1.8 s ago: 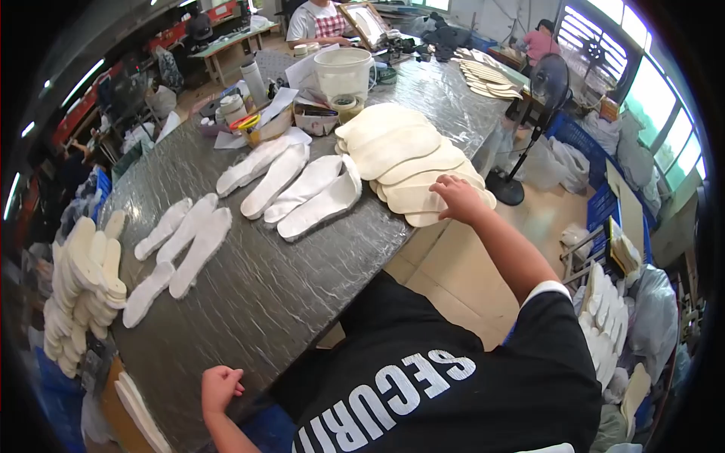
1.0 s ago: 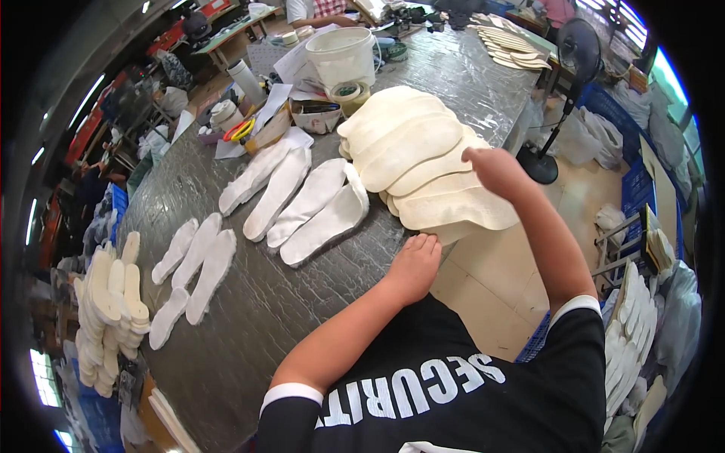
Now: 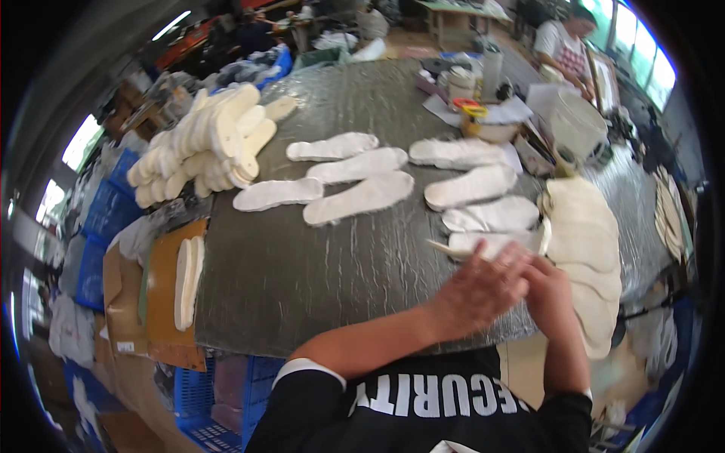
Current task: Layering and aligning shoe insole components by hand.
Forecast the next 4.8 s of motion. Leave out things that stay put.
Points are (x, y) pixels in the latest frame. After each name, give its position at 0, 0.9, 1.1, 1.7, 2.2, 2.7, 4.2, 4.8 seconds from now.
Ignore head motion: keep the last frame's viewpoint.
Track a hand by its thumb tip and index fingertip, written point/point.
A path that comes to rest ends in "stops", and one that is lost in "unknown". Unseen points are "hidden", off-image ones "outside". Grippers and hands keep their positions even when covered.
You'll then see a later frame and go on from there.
beige foam insole: (481, 256) (325, 300) (311, 281) (334, 275) (338, 276) (397, 315) stops
white fleece insole liner: (493, 242) (466, 280) (412, 305) (405, 312) (408, 311) (489, 296) stops
left hand: (501, 296)/(520, 282) (320, 319)/(306, 292) (294, 302)/(298, 279) (291, 297)/(337, 287) (313, 321)/(336, 297) (358, 348)/(371, 315) (364, 338)/(377, 308) (368, 344)/(381, 311)
right hand: (523, 284)/(512, 271) (451, 300)/(450, 292) (388, 333)/(382, 322) (385, 348)/(380, 339) (442, 326)/(444, 313) (456, 316)/(444, 302) stops

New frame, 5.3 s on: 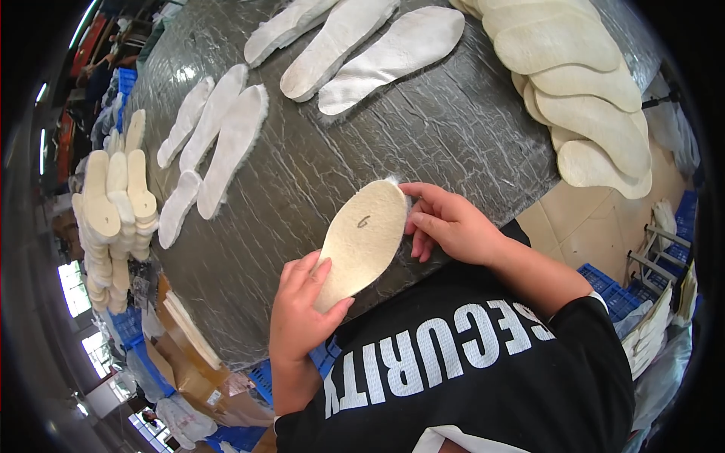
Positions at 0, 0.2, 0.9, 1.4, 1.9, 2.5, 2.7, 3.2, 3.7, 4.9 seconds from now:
beige foam insole: (359, 247) (363, 244) (377, 257) (373, 246) (379, 243) (381, 235) (384, 231) (373, 247) (372, 249) (411, 269)
white fleece insole liner: (406, 211) (406, 211) (329, 251) (325, 260) (329, 265) (315, 257) (315, 254) (302, 264) (315, 257) (370, 252)
left hand: (343, 305)/(326, 263) (350, 303)/(331, 263) (323, 300)/(309, 275) (300, 278)/(305, 267) (333, 272)/(341, 272) (328, 272)/(336, 271) (326, 272)/(333, 272) (317, 283)/(315, 284) (336, 288)/(318, 275) (385, 282)/(379, 264)
right hand: (414, 219)/(396, 190) (420, 217)/(403, 187) (418, 276)/(356, 231) (381, 286)/(324, 254) (393, 278)/(334, 243) (391, 272)/(339, 235) (390, 270)/(340, 233) (332, 262)/(327, 250) (347, 275)/(335, 242) (397, 250)/(392, 250)

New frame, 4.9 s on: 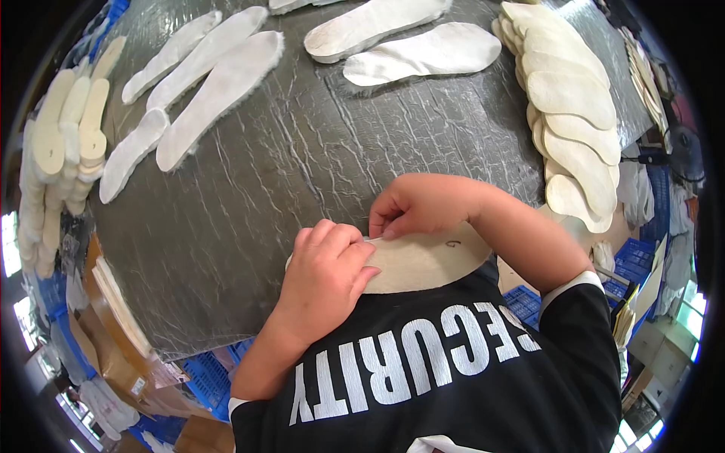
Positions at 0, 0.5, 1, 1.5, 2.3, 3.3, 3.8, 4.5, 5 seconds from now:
beige foam insole: (402, 264) (402, 267) (397, 269) (362, 260) (374, 255) (352, 255) (396, 267) (411, 268) (411, 280)
white fleece insole liner: (373, 239) (379, 253) (371, 252) (364, 281) (382, 280) (344, 286) (397, 259) (426, 265) (434, 271)
left hand: (372, 274)/(371, 253) (371, 278)/(367, 267) (367, 267)/(360, 261) (329, 233)/(328, 227) (332, 289)/(301, 261) (322, 281)/(313, 260) (364, 279)/(352, 270) (355, 267)/(355, 265) (364, 272)/(353, 270)
right hand: (389, 242)/(380, 241) (388, 257)/(379, 250) (378, 256)/(374, 244) (411, 266)/(349, 237) (432, 278)/(369, 262) (356, 272)/(360, 257) (333, 220)/(321, 238) (381, 252)/(387, 246) (376, 263)/(381, 261)

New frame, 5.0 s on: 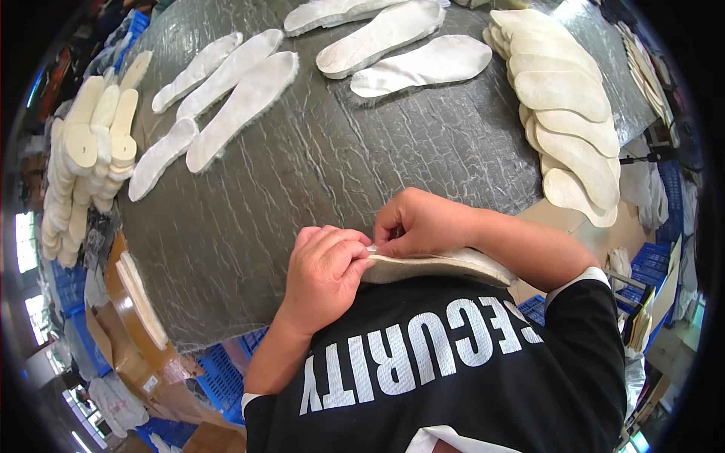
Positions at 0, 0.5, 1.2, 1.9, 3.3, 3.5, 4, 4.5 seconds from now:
beige foam insole: (413, 268) (399, 266) (389, 273) (391, 279) (89, 276) (109, 302) hidden hidden
white fleece insole liner: (431, 255) (380, 249) (471, 211) (473, 215) (84, 281) (106, 305) hidden hidden
beige foam insole: (578, 127) (578, 127) (578, 127) (578, 127) (578, 127) (578, 127) (600, 139) (667, 109)
left hand: (369, 261)/(359, 258) (361, 265)/(353, 265) (366, 258)/(370, 252) (378, 281)/(376, 275) (113, 325)/(111, 325) (127, 338)/(123, 340) (127, 284)/(127, 285) (282, 167)/(276, 151)
right hand: (382, 254)/(386, 253) (415, 273)/(398, 249) (399, 272)/(394, 256) (404, 276)/(403, 265) (440, 207)/(437, 176) (432, 218)/(429, 194) (533, 131)/(553, 112) (667, 113)/(663, 104)

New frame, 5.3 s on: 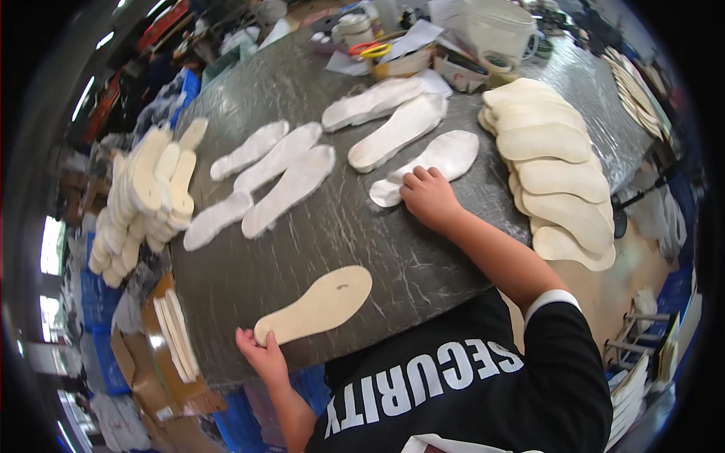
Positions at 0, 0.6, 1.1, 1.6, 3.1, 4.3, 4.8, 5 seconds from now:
beige foam insole: (317, 308) (293, 333) (248, 339) (373, 273) (394, 282) (411, 273) (398, 276) (395, 276)
white fleece insole liner: (428, 166) (398, 253) (386, 279) (409, 287) (409, 287) hidden (377, 299) (382, 299)
left hand: (267, 333)/(238, 326) (285, 362)/(269, 344) (228, 361)/(247, 327) (364, 334)/(341, 290) (383, 337)/(369, 290) (393, 337)/(382, 284) (362, 314)/(353, 307) (360, 308)/(354, 305)
right hand: (407, 201)/(410, 200) (377, 296)/(380, 291) (358, 331)/(354, 325) (449, 248)/(438, 237) (437, 254)/(417, 254) (420, 299)/(409, 233) (444, 319)/(419, 257) (445, 323)/(425, 257)

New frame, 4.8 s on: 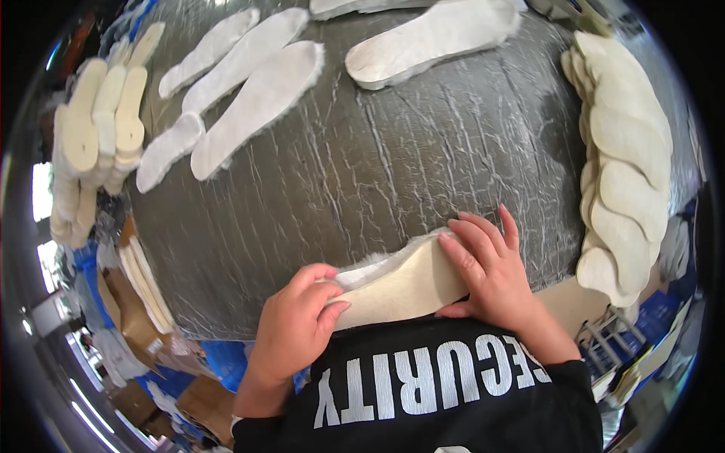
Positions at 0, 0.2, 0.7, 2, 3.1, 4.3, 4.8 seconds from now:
beige foam insole: (402, 288) (404, 286) (404, 285) (406, 302) (374, 291) (388, 290) (389, 289)
white fleece insole liner: (368, 270) (375, 267) (382, 262) (393, 274) (322, 230) (355, 251) (352, 253)
left hand: (345, 306)/(335, 294) (343, 294)/(337, 288) (343, 282)/(337, 279) (352, 312)/(368, 281) (349, 284)/(356, 277) (327, 277)/(333, 279) (326, 283)/(331, 287)
right hand: (447, 314)/(436, 240) (447, 318)/(444, 237) (440, 321)/(451, 233) (419, 308)/(422, 302) (348, 312)/(339, 262) (381, 308)/(342, 257) (381, 309)/(344, 253)

